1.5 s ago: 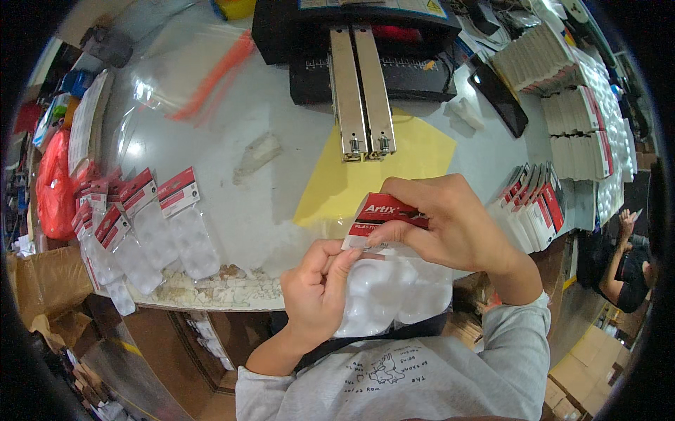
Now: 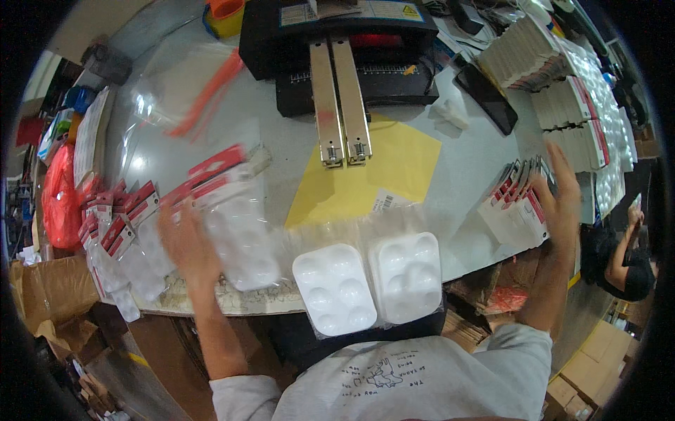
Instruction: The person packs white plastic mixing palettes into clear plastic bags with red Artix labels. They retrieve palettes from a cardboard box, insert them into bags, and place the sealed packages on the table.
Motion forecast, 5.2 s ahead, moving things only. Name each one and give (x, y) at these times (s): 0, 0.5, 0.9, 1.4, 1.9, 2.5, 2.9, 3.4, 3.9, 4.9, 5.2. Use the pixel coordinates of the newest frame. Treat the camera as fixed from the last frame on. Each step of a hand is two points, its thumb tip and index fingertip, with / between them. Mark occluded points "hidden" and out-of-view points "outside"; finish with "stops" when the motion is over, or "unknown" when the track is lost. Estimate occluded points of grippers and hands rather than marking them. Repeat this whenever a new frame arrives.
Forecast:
white palette in clear bag: (243, 240) (201, 230) (201, 230) (201, 230) (201, 230) hidden hidden hidden hidden hidden hidden
red Artix header card: (216, 177) (163, 218) stops
white palette in clear bag: (334, 289) (335, 295) (359, 298) (348, 288) (347, 229) (211, 266) (205, 276) stops
red Artix header card: hidden (546, 191) (381, 227) (348, 217) (329, 151) (203, 213) (211, 227) stops
white palette in clear bag: hidden hidden hidden hidden (334, 291) (334, 291) (334, 291) (334, 291) (336, 295) (346, 299) (348, 293)
red Artix header card: hidden hidden hidden hidden hidden (533, 211) (533, 211) (526, 216) (527, 207) (348, 230) (344, 220)
left hand: (204, 208)/(198, 200) (297, 262)/(288, 266) (339, 259)/(342, 254) (307, 247)/(316, 246) (300, 182)/(310, 198) (188, 232)/(189, 225) (224, 257)/(235, 237) (257, 261)/(244, 235) (307, 275)/(299, 276) (310, 255)/(322, 268) (301, 248)/(321, 257)
right hand: (518, 178)/(534, 141) (534, 209)/(542, 176) (377, 228)/(387, 219) (393, 229)/(398, 228) (379, 165)/(375, 177) (527, 206)/(545, 156) (520, 208)/(545, 163) (513, 230)/(541, 172) (509, 232)/(522, 192) (391, 251)/(397, 229) (402, 247)/(397, 252)

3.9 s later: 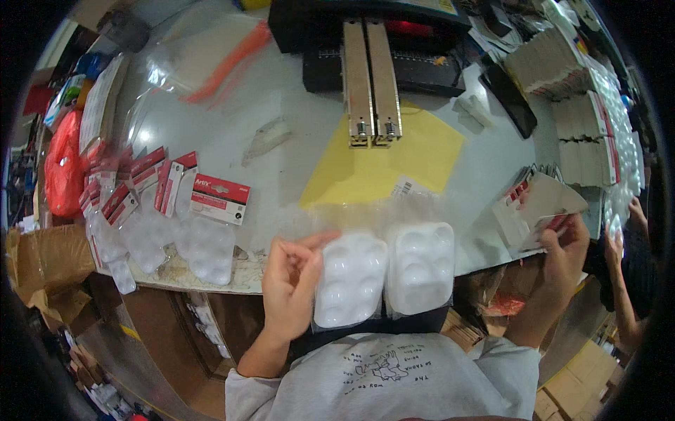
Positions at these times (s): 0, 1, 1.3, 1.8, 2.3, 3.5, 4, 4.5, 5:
white palette in clear bag: (349, 279) (362, 282) (365, 276) (362, 275) (367, 227) (248, 197) stops
red Artix header card: (551, 205) (372, 208) (370, 197) (367, 199) (361, 146) (193, 172) stops
white palette in clear bag: hidden hidden hidden hidden (347, 291) (376, 287) (372, 285) (358, 272) (360, 210)
red Artix header card: hidden hidden hidden hidden hidden (478, 211) (398, 219) (366, 200) (355, 135)
left hand: (320, 256)/(311, 256) (327, 234)/(337, 249) (318, 225)/(336, 237) (315, 223)/(331, 237) (319, 168)/(328, 180) (343, 250)/(340, 233) (358, 241)/(360, 242) (319, 222)/(327, 229) (320, 152)/(325, 170)
right hand: (525, 232)/(539, 194) (412, 237)/(417, 215) (422, 234)/(414, 239) (420, 233)/(409, 238) (405, 168)/(404, 181) (467, 220)/(476, 191) (389, 238)/(404, 213) (419, 230)/(418, 241) (400, 150)/(394, 161)

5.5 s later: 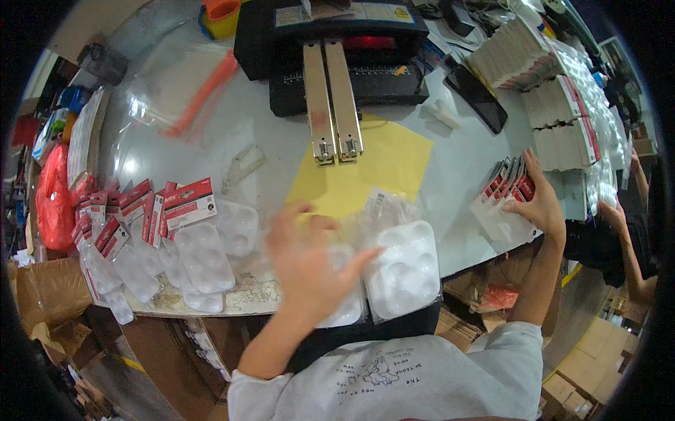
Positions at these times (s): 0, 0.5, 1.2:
white palette in clear bag: (337, 289) (381, 273) (367, 293)
red Artix header card: (521, 200) (541, 194) (385, 234)
left hand: (338, 235)/(312, 218) (355, 241)/(363, 244) (340, 253)/(342, 259)
right hand: (507, 213)/(530, 154) (526, 195)/(535, 178) (388, 241)/(397, 223)

